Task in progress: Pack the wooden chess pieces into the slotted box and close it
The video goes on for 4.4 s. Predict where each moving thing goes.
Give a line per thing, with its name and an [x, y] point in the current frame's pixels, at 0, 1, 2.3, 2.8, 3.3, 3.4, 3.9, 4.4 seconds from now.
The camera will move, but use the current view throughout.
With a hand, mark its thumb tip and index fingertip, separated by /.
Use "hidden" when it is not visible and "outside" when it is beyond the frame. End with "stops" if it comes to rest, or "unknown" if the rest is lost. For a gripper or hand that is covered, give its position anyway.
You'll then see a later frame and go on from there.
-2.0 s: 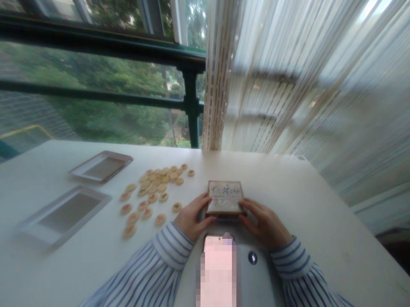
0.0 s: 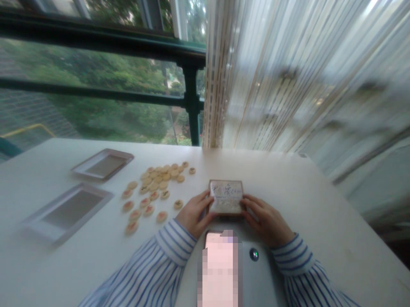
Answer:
left hand: [213, 214]/[215, 199] [213, 215]/[215, 200] [223, 214]/[220, 195] [223, 207]/[222, 195] [223, 198]/[224, 187] [223, 198]/[224, 187] [212, 193]/[211, 189] [213, 193]/[213, 190]
right hand: [245, 214]/[240, 202] [244, 215]/[240, 203] [238, 213]/[235, 201] [234, 199]/[230, 186] [236, 198]/[233, 186] [240, 195]/[237, 185] [244, 198]/[240, 192] [243, 199]/[238, 193]

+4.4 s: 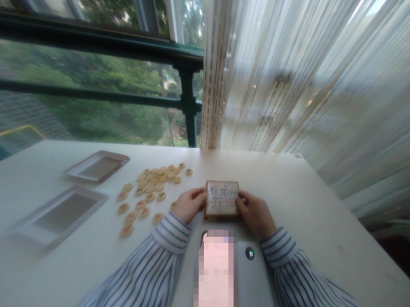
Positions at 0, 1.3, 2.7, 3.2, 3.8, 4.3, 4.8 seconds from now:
closed chess box with printed lid: [222, 199] [222, 198] [221, 198] [222, 197] [224, 194] [229, 192] [232, 191]
left hand: [209, 194]/[210, 191] [213, 197]/[209, 189] [211, 199]/[205, 188] [211, 197]/[204, 186] [213, 195]/[210, 187] [217, 194]/[216, 186] [221, 191]/[219, 185]
right hand: [239, 199]/[235, 194] [239, 199]/[235, 194] [239, 199]/[234, 193] [240, 195]/[239, 190] [242, 193]/[240, 188] [247, 192]/[242, 187] [251, 190]/[245, 185]

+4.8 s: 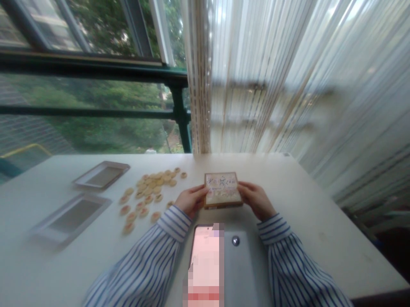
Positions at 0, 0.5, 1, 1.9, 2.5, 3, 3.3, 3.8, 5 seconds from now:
closed chess box with printed lid: [222, 189] [233, 187] [247, 183] [255, 177] stops
left hand: [212, 190]/[211, 185] [221, 187]/[218, 182] [238, 182]/[234, 180] [247, 178]/[244, 176] unknown
right hand: [238, 187]/[235, 184] [248, 185]/[245, 183] [261, 181]/[259, 180] [267, 176]/[265, 175] [267, 176]/[265, 175] [268, 176]/[266, 176] [267, 179]/[267, 170] [266, 182]/[264, 173] [265, 188]/[266, 177]

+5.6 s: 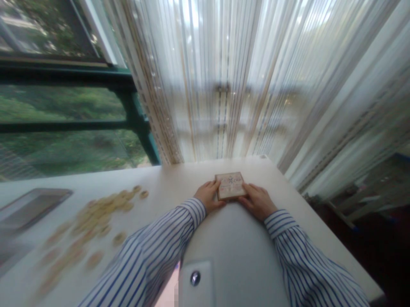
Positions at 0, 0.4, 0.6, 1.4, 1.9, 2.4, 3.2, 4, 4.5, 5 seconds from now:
left hand: [225, 205]/[220, 181] [224, 205]/[220, 181] [224, 205]/[221, 181] [225, 204]/[221, 181] [223, 205]/[222, 183] [223, 204]/[221, 184] [222, 204]/[221, 184] [222, 204]/[221, 184] [221, 205]/[221, 184] [212, 203]/[211, 191]

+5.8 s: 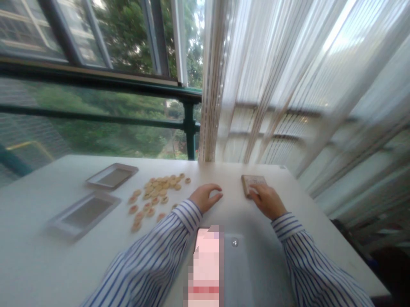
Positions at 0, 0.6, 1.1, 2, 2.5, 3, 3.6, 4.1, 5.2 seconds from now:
left hand: [221, 195]/[222, 192] [196, 203]/[198, 199] [167, 208]/[169, 210] [120, 219]/[112, 238] [94, 229]/[98, 228] [66, 236]/[56, 230] [68, 239]/[62, 228] [66, 239]/[63, 226] [52, 240]/[41, 229]
right hand: [252, 193]/[249, 187] [233, 191]/[231, 191] [214, 192]/[213, 193] [174, 203]/[183, 205] [157, 204]/[163, 200] [150, 202]/[155, 205] [127, 199]/[128, 203] [117, 200]/[121, 204] [112, 200]/[106, 201]

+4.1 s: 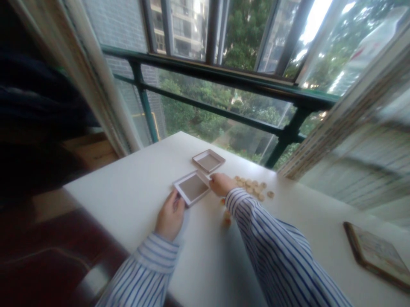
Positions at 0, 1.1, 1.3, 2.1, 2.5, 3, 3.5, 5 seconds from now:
white box tray with brown bottom: [193, 187] [191, 181] [192, 180] [207, 177] [222, 178] [242, 180] [259, 185] [302, 213]
left hand: [184, 198]/[182, 186] [179, 196]/[173, 183] [178, 194]/[173, 182] [191, 193]/[187, 180] [205, 192]/[201, 179] [226, 194]/[223, 180] [244, 199]/[239, 182] [290, 225]/[286, 206]
right hand: [212, 182]/[211, 185] [212, 182]/[206, 179] [214, 182]/[208, 179] [231, 187]/[226, 182] [246, 192]/[241, 184] [265, 195]/[262, 187] [283, 203]/[279, 193] [330, 240]/[322, 227]

